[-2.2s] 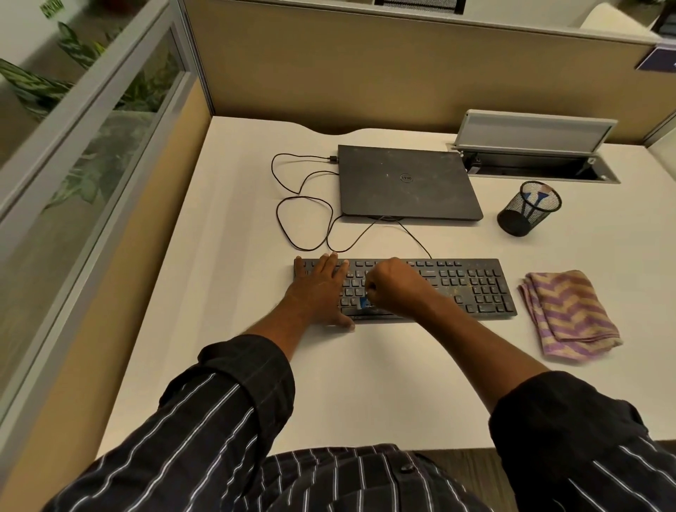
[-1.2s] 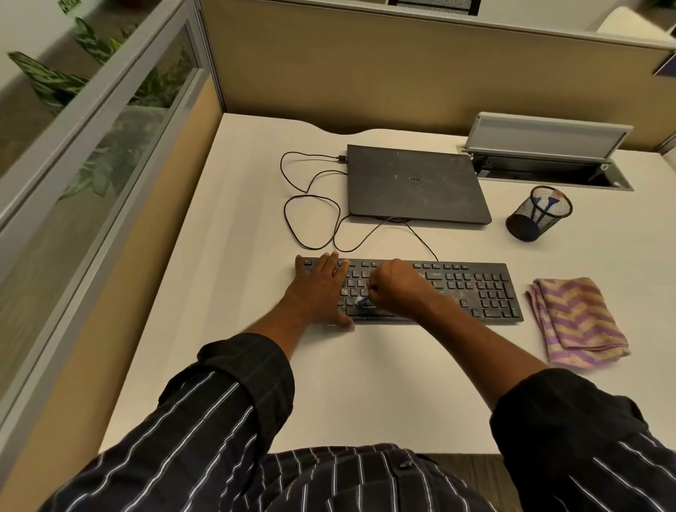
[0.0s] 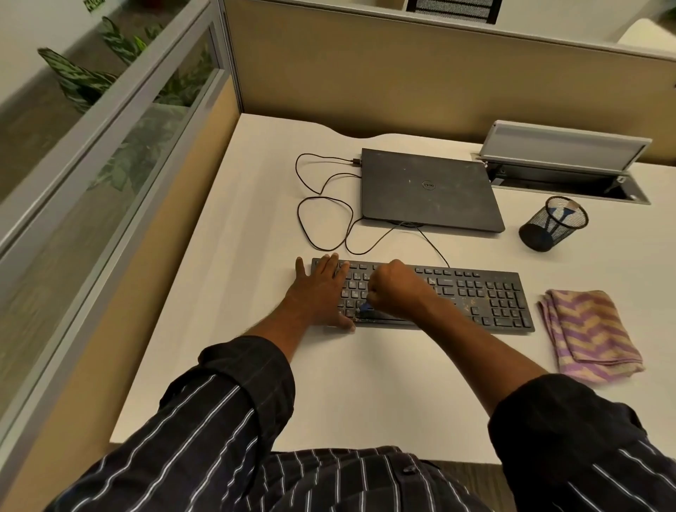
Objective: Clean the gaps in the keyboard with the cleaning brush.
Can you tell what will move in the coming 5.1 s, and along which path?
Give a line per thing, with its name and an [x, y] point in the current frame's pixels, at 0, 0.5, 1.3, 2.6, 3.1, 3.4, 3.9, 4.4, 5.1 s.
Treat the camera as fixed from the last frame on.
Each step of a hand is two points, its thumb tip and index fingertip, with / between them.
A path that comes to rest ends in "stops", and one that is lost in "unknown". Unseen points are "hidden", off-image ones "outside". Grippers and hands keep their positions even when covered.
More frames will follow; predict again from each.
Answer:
small blue cleaning brush: [367, 305] [366, 295] [355, 302] [342, 292] [340, 303] [333, 293] [323, 305] [332, 301] [365, 305]
left hand: [355, 326]/[342, 259] [354, 327]/[342, 258] [351, 327]/[338, 258] [346, 326]/[331, 257] [332, 328]/[324, 256] [323, 327]/[318, 255] [319, 325]/[318, 255] [326, 328]/[327, 257] [347, 328]/[342, 259]
right hand: [368, 293]/[375, 296] [369, 281]/[374, 287] [359, 290]/[367, 299] [350, 281]/[356, 292] [342, 287]/[348, 297] [336, 282]/[345, 289] [326, 292]/[332, 296] [338, 287]/[344, 293] [367, 295]/[376, 289]

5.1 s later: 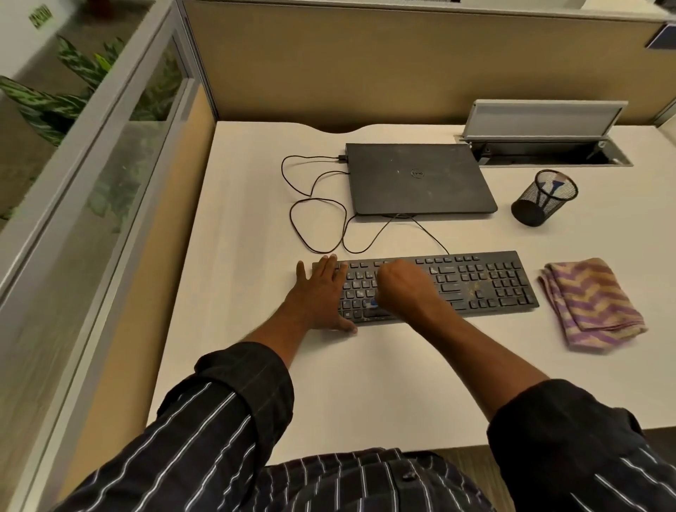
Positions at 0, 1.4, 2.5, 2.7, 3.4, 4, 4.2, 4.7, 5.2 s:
small blue cleaning brush: [373, 304] [437, 299] [482, 293] [475, 285] [478, 307] [465, 298] [467, 310] [457, 294] [455, 307]
left hand: [357, 329]/[342, 260] [399, 328]/[391, 259] [434, 322]/[420, 255] [440, 319]/[426, 253] [441, 319]/[425, 255] [440, 319]/[426, 255] [440, 318]/[426, 255] [432, 319]/[414, 253] [422, 319]/[403, 253]
right hand: [374, 294]/[382, 287] [442, 286]/[448, 278] [488, 282]/[498, 288] [487, 277]/[485, 287] [482, 295]/[488, 300] [467, 290]/[467, 292] [470, 297]/[469, 299] [462, 287]/[459, 292] [461, 298]/[458, 297]

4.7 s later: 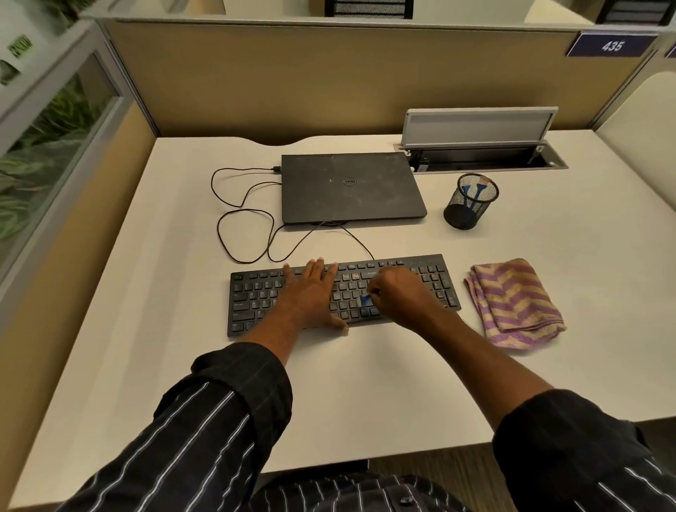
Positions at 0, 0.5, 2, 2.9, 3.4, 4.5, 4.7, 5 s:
small blue cleaning brush: [367, 299] [366, 312] [344, 320] [314, 323] [300, 311] [320, 316] [278, 321] [268, 320]
left hand: [349, 326]/[334, 259] [339, 326]/[322, 259] [310, 330]/[293, 264] [293, 332]/[285, 266] [289, 333]/[285, 266] [279, 339]/[278, 269] [279, 339]/[277, 269] [274, 340]/[275, 269]
right hand: [370, 292]/[370, 296] [370, 302]/[369, 302] [349, 313]/[349, 314] [320, 311]/[330, 321] [309, 305]/[314, 318] [323, 303]/[328, 302] [283, 306]/[289, 310] [271, 314]/[278, 310]

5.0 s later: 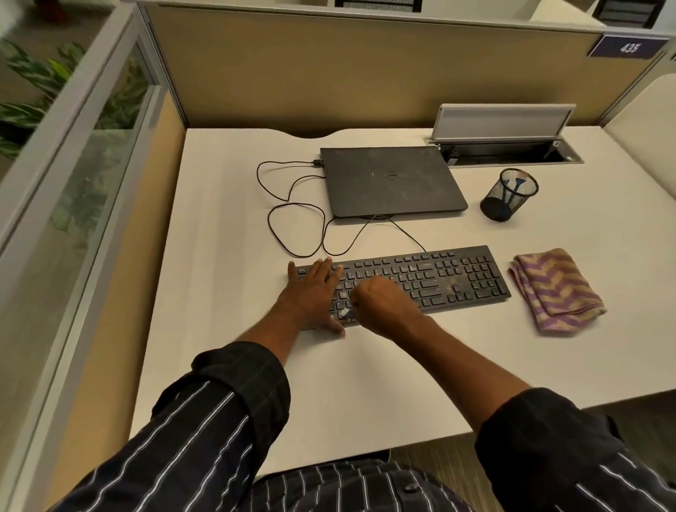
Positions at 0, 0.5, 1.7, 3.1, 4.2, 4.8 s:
small blue cleaning brush: [346, 311] [372, 318] [355, 302] [341, 318] [322, 325] [311, 320]
left hand: [346, 331]/[338, 262] [346, 332]/[340, 262] [344, 327]/[331, 261] [329, 334]/[317, 263] [315, 339]/[306, 265] [316, 340]/[307, 265]
right hand: [351, 305]/[355, 302] [370, 310]/[370, 308] [358, 293]/[366, 298] [343, 309]/[344, 309] [323, 317]/[325, 317] [318, 314]/[321, 315]

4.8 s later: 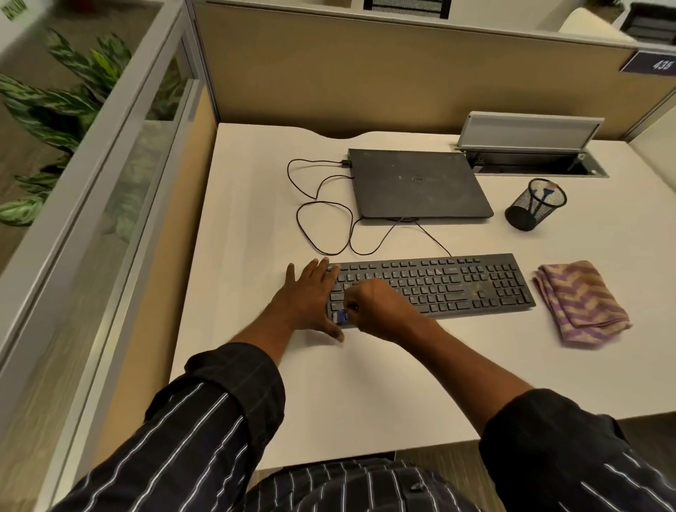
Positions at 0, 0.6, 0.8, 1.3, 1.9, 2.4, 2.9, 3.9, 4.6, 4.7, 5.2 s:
small blue cleaning brush: [342, 316] [422, 312] [435, 304] [451, 304] [490, 302] [491, 282] [484, 278] [486, 277] [482, 276] [486, 274] [481, 259]
left hand: [343, 337]/[336, 262] [384, 326]/[374, 261] [402, 326]/[394, 261] [433, 320]/[426, 256] [452, 318]/[439, 254] [467, 315]/[448, 253] stops
right hand: [348, 311]/[352, 312] [428, 304]/[427, 303] [444, 298]/[444, 302] [458, 300]/[457, 303] [498, 294]/[497, 296] [501, 275]/[498, 279] [492, 269]/[490, 274] [495, 272]/[486, 270] [486, 271]/[484, 269] [489, 267]/[487, 266] [488, 253]/[484, 251]

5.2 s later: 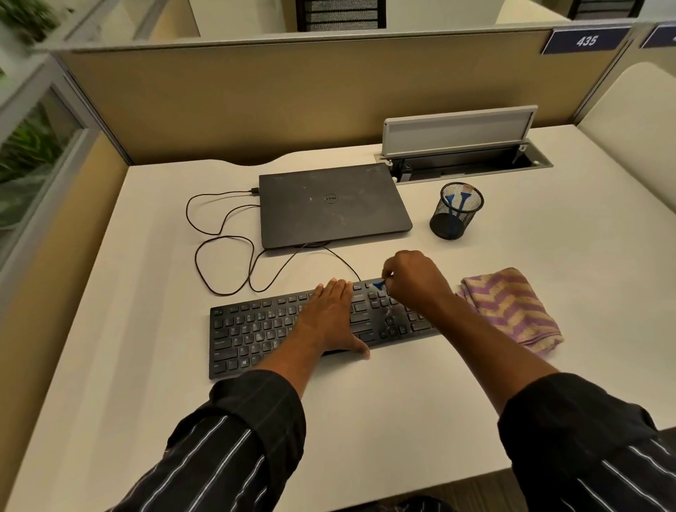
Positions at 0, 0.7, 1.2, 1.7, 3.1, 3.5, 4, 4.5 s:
small blue cleaning brush: [379, 284] [389, 286] [389, 302] [389, 285] [404, 308] [403, 293] [397, 285] [402, 280]
left hand: [372, 349]/[351, 278] [372, 348]/[351, 277] [373, 349]/[350, 277] [373, 349]/[350, 277] [382, 345]/[360, 273] [387, 346]/[366, 274] stops
right hand: [384, 277]/[384, 274] [389, 281]/[392, 276] [391, 291]/[391, 289] [398, 279]/[393, 277] [406, 301]/[408, 299] [410, 287]/[408, 286] [404, 278]/[404, 275] [408, 275]/[409, 273]

